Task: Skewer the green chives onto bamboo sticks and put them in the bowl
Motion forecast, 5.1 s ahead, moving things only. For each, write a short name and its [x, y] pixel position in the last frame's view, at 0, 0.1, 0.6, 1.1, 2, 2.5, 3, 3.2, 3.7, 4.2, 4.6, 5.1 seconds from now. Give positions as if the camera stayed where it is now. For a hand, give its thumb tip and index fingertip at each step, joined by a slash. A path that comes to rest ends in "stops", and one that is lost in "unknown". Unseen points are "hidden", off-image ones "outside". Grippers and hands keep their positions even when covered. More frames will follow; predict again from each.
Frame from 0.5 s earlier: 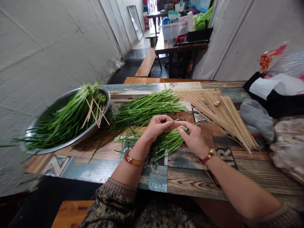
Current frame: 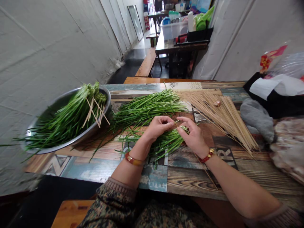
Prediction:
bamboo skewer threaded with chives: [169, 141] [169, 141] [169, 140] [169, 141] [169, 141] [168, 141] [167, 138] [165, 139] [162, 140] [163, 139] [161, 139] [165, 138]
left hand: [176, 125]/[174, 127] [177, 125]/[175, 127] [176, 124]/[175, 126] [177, 124]/[176, 125] [178, 128]/[177, 129] [174, 125]/[175, 127] [165, 106]/[165, 105] [167, 104]/[168, 104] [174, 90]/[172, 92] [174, 107]/[176, 109] [179, 75]/[183, 79] [170, 111]/[174, 106]
right hand: [179, 128]/[177, 119] [178, 128]/[178, 121] [179, 128]/[178, 119] [179, 128]/[178, 121] [178, 127]/[178, 122] [177, 127]/[176, 126] stops

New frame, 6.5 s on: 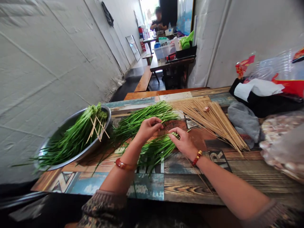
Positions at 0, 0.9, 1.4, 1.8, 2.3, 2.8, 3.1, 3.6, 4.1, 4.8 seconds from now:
green chive stalk: [161, 124] [164, 132] [164, 131] [164, 131] [164, 132] [164, 132] [165, 132] [166, 135] hidden hidden
left hand: [164, 125]/[163, 124] [165, 133]/[166, 134] [165, 133]/[165, 134] [165, 133]/[165, 134] [166, 134]/[166, 135] [166, 134]/[166, 136] [166, 133]/[167, 135] [168, 136]/[168, 139] [163, 132]/[165, 132] [156, 128]/[157, 130]
right hand: [170, 135]/[169, 134] [170, 137]/[168, 133] [171, 137]/[167, 133] [171, 137]/[167, 133] [170, 137]/[168, 135] [170, 137]/[170, 129] [170, 137]/[169, 128] [169, 138]/[170, 131] [169, 136]/[169, 136] [169, 136]/[169, 136]

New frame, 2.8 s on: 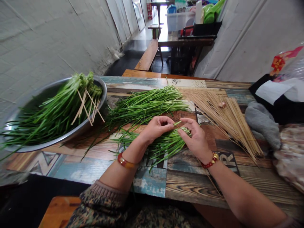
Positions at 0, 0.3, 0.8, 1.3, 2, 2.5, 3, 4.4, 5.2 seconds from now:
green chive stalk: hidden hidden hidden hidden hidden [164, 117] [166, 119] [176, 122] [176, 122]
left hand: [177, 127]/[175, 128] [177, 126]/[176, 128] [179, 129]/[176, 132] [171, 123]/[172, 123] [161, 117]/[161, 118] [163, 118]/[165, 120] [166, 121]/[167, 118] [178, 125]/[178, 125] [177, 125]/[177, 126]
right hand: [180, 130]/[180, 120] [180, 131]/[179, 119] [178, 131]/[179, 123] [178, 129]/[176, 128] [178, 129]/[176, 128] [178, 129]/[176, 129] [178, 129]/[176, 129] [181, 128]/[177, 125] [181, 129]/[177, 126]

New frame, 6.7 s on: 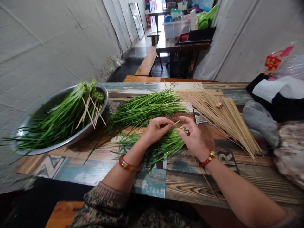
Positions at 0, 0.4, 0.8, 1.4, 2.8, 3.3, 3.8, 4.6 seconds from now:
left hand: [173, 126]/[175, 126] [173, 126]/[174, 127] [173, 125]/[174, 127] [172, 125]/[175, 127] [174, 129]/[175, 131] [160, 111]/[161, 112] [157, 104]/[158, 104] [164, 105]/[166, 102]
right hand: [178, 129]/[180, 118] [178, 129]/[178, 122] [178, 130]/[178, 122] [178, 130]/[178, 122] [177, 129]/[177, 126] stops

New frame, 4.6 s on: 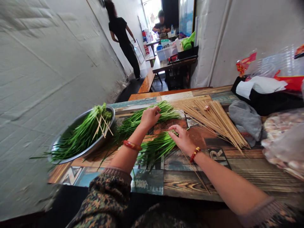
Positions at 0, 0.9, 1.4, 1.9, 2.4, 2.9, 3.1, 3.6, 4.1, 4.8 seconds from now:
green chive stalk: hidden hidden [159, 120] [165, 123] [166, 126] [165, 127] [166, 128] [166, 128] [167, 129] [169, 131]
left hand: [159, 115]/[160, 112] [155, 112]/[157, 111] [158, 117]/[158, 118] [165, 125]/[166, 125] [166, 128]/[168, 128] [164, 128]/[167, 128] [166, 129]/[168, 130] [165, 129]/[168, 130] [166, 130]/[168, 131] [168, 132]/[171, 134]

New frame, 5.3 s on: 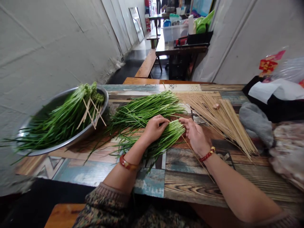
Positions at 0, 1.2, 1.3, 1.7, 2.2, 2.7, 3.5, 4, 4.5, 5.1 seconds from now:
green chive stalk: hidden hidden hidden hidden [174, 116] [173, 115] [172, 123] stops
left hand: [168, 123]/[171, 124] [140, 107]/[142, 105] [145, 109]/[149, 107] [159, 116]/[162, 115] [172, 118]/[175, 117] [171, 116]/[172, 118] [172, 124]/[172, 125] [172, 125]/[172, 126] stops
right hand: [190, 121]/[179, 120] [176, 130]/[175, 128] stops

